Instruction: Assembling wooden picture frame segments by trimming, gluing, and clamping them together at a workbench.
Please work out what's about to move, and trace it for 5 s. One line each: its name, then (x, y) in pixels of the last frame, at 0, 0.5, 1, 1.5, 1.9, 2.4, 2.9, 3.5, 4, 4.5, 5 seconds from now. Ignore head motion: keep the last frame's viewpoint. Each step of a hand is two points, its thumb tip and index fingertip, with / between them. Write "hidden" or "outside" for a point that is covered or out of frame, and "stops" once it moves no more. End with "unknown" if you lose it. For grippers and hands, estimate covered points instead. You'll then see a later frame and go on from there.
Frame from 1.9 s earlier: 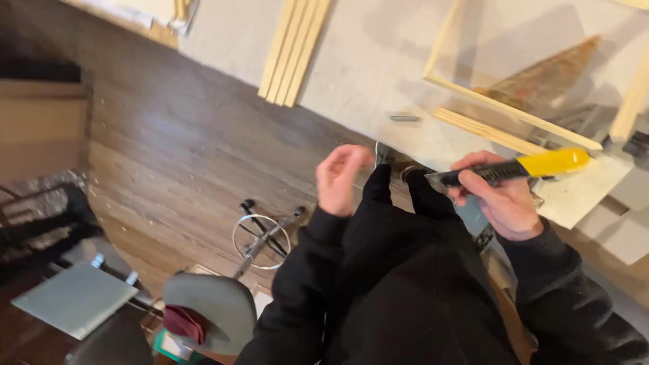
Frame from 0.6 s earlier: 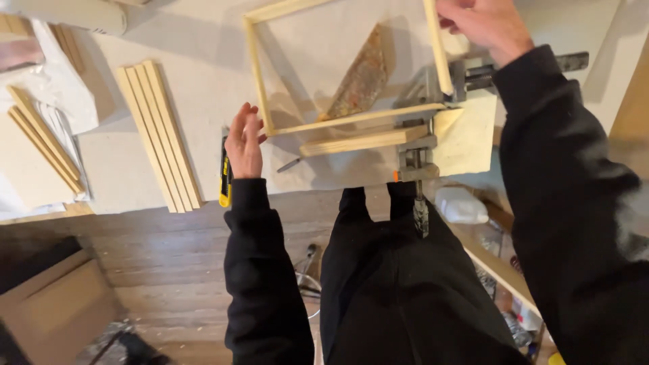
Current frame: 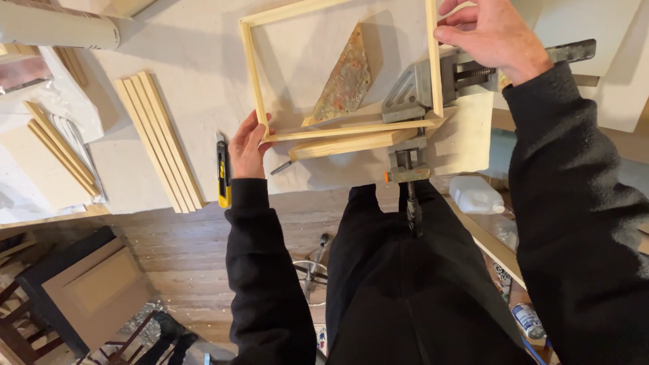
rectangular wooden picture frame: (343, 66) (347, 66) (332, 64) (332, 64) (330, 61) (337, 72) (333, 76) (325, 77) (323, 75) (327, 66) (327, 66)
rusty triangular metal plate: (345, 81) (345, 81) (387, 65) (408, 71) (408, 76) (389, 111) (383, 107) (387, 105) (387, 102) (395, 79) (402, 77)
short mitred wooden strip: (355, 143) (355, 143) (355, 143) (355, 143) (355, 143) (357, 143) (357, 142) (359, 143) (368, 139) (368, 133) (389, 127)
left hand: (260, 126)/(257, 111) (262, 128)/(249, 108) (358, 82)/(364, 49) (384, 84)/(390, 54) (384, 90)/(389, 59) (330, 150)/(339, 123) (328, 155)/(340, 129) (331, 158)/(340, 137) (367, 159)/(386, 138) (387, 148)/(403, 131) (387, 143)/(404, 129)
right hand: (439, 34)/(446, 18) (443, 34)/(451, 26) (430, 25)/(436, 12) (433, 19)/(436, 11) (433, 22)/(437, 8) (408, 135)/(364, 105) (402, 128)/(362, 106) (404, 120)/(379, 97) (403, 116)/(380, 93) (409, 108)/(390, 84) (404, 220)/(419, 209)

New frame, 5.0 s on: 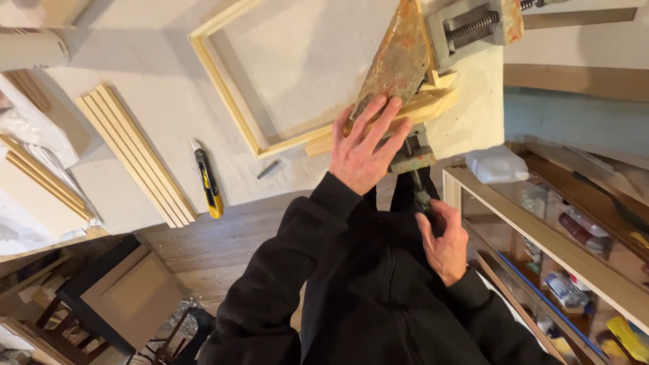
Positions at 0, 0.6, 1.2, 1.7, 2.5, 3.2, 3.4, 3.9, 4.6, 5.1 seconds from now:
rusty triangular metal plate: (398, 63) (406, 64) (411, 62) stops
short mitred wooden strip: (390, 120) (399, 122) (394, 119) (394, 117) (381, 130) stops
black clamp screw handle: (578, 3) (578, 3) (578, 3) (578, 3) (578, 3) (574, 20) (562, 24) (577, 19) (566, 23) (569, 23)
left hand: (390, 139)/(407, 122) (393, 137)/(412, 120) (395, 137)/(411, 121) (393, 140)/(410, 120) (442, 129)/(448, 88) (438, 124)/(445, 90) stops
right hand: (420, 215)/(436, 202) (438, 212)/(416, 211) (429, 212)/(423, 202) (435, 203)/(407, 210) outside (564, 40)/(562, 7) (577, 12)/(568, 16) (579, 8)/outside (580, 22)/(576, 25) (577, 10)/(572, 23)

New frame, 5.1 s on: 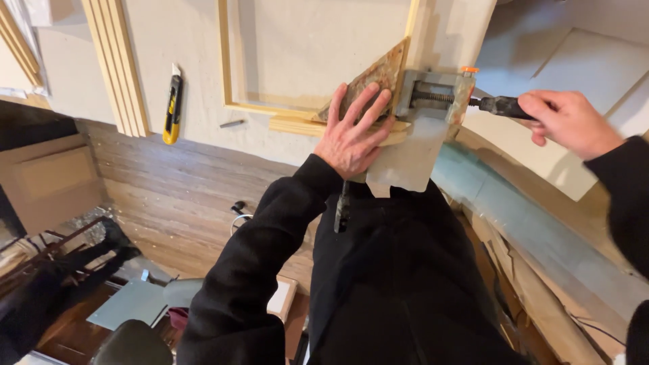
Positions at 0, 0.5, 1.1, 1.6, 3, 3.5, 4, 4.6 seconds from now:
rectangular wooden picture frame: (314, 35) (314, 35) (314, 35) (314, 35) (316, 51) (319, 48) (319, 63) (330, 81)
rusty triangular metal plate: (381, 79) (374, 80) (397, 59) (391, 60) (367, 90) (367, 90) (367, 90) (379, 78)
black clamp screw handle: (342, 213) (342, 213) (358, 214) (365, 220) (369, 233) (369, 233) hidden hidden
black clamp screw handle: (510, 107) (503, 104) (524, 84) stops
left hand: (379, 148)/(389, 121) (377, 148)/(389, 118) (383, 136)/(400, 103) (384, 139)/(403, 106) (295, 123)/(306, 117) (293, 121)/(304, 112) (292, 121)/(304, 111) (347, 149)/(391, 141)
right hand: (525, 101)/(520, 110) (497, 104)/(513, 106) (379, 209)/(350, 205) (353, 212)/(377, 206) (346, 164)/(389, 143) (370, 159)/(407, 151) (396, 131)/(406, 134) (399, 136)/(410, 138)

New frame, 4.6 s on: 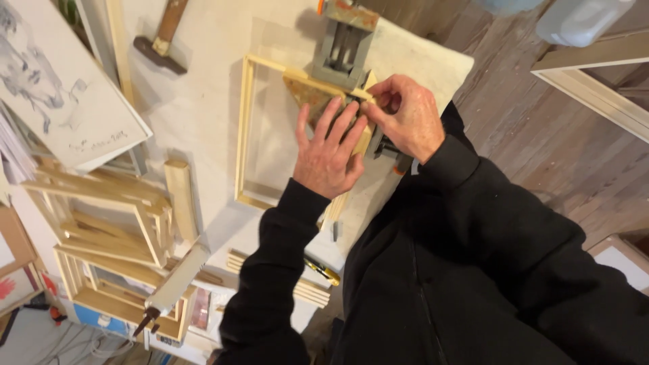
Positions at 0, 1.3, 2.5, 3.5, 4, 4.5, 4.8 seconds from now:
rectangular wooden picture frame: (302, 142) (282, 149) stops
rusty triangular metal plate: (314, 103) (317, 105) (313, 109) (277, 114) (308, 133) stops
black clamp screw handle: hidden (447, 159) (448, 170) (412, 178) stops
left hand: (354, 154)/(361, 115) (363, 153)/(363, 114) (359, 155)/(357, 117) (336, 111)/(331, 92) (470, 191)/(430, 148) (378, 264)/(350, 219) (327, 220)/(306, 224)
right hand: (366, 104)/(376, 93) (425, 137)/(435, 113) (437, 172)/(448, 167) (446, 180)/(445, 157) (420, 125)/(369, 132) (413, 344)/(344, 270) (440, 309)/(419, 296)

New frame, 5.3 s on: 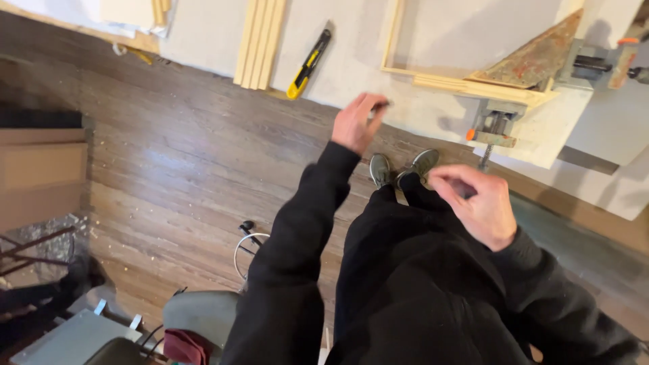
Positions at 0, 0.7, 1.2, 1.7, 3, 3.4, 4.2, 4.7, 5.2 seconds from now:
small grey strip of nails: (377, 107) (411, 202) (406, 211) (407, 217) (418, 226) (420, 234) (418, 224) (419, 229) (432, 219)
left hand: (382, 113)/(384, 102) (405, 205)/(412, 203) (403, 217)/(409, 213) (401, 223)/(406, 218) (411, 233)/(417, 227) (413, 239)/(416, 236) (410, 230)/(414, 226) (414, 234)/(420, 228) (424, 219)/(432, 216)
right hand: (438, 182)/(432, 180) (427, 205)/(423, 196) (444, 197)/(446, 200) (423, 221)/(418, 207) (437, 223)/(441, 209) (434, 242)/(431, 227) (432, 239)/(432, 217) (431, 237)/(425, 221) (446, 211)/(446, 208)

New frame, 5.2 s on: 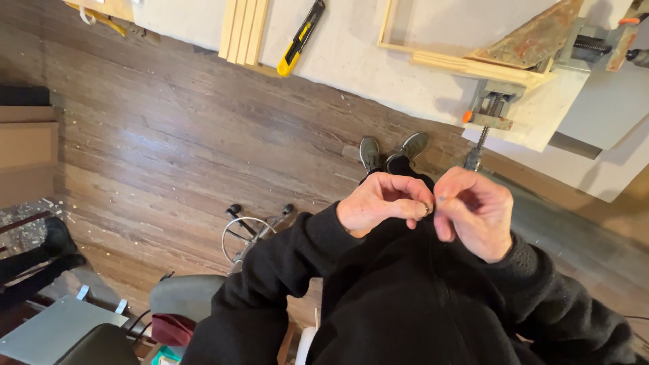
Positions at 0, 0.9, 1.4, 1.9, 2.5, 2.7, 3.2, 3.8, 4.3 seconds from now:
small grey strip of nails: (426, 210) (342, 58) stops
wooden-handled hammer: hidden hidden hidden hidden outside (633, 132) (595, 147) (590, 146) (610, 160)
left hand: (419, 209)/(427, 207) (377, 66)/(369, 48) (571, 123)/(578, 112) (544, 98)/(552, 90) (548, 95)/(553, 91) (549, 97)/(553, 94) (546, 98)/(548, 95) (545, 100)/(546, 97) (537, 97)/(544, 57)
right hand: (441, 201)/(441, 198) (519, 152)/(515, 148) (579, 129)/(587, 119) outside outside (644, 173)/(637, 162) (608, 188)/(617, 168) (605, 188)/(614, 169) (617, 202)/(624, 182)

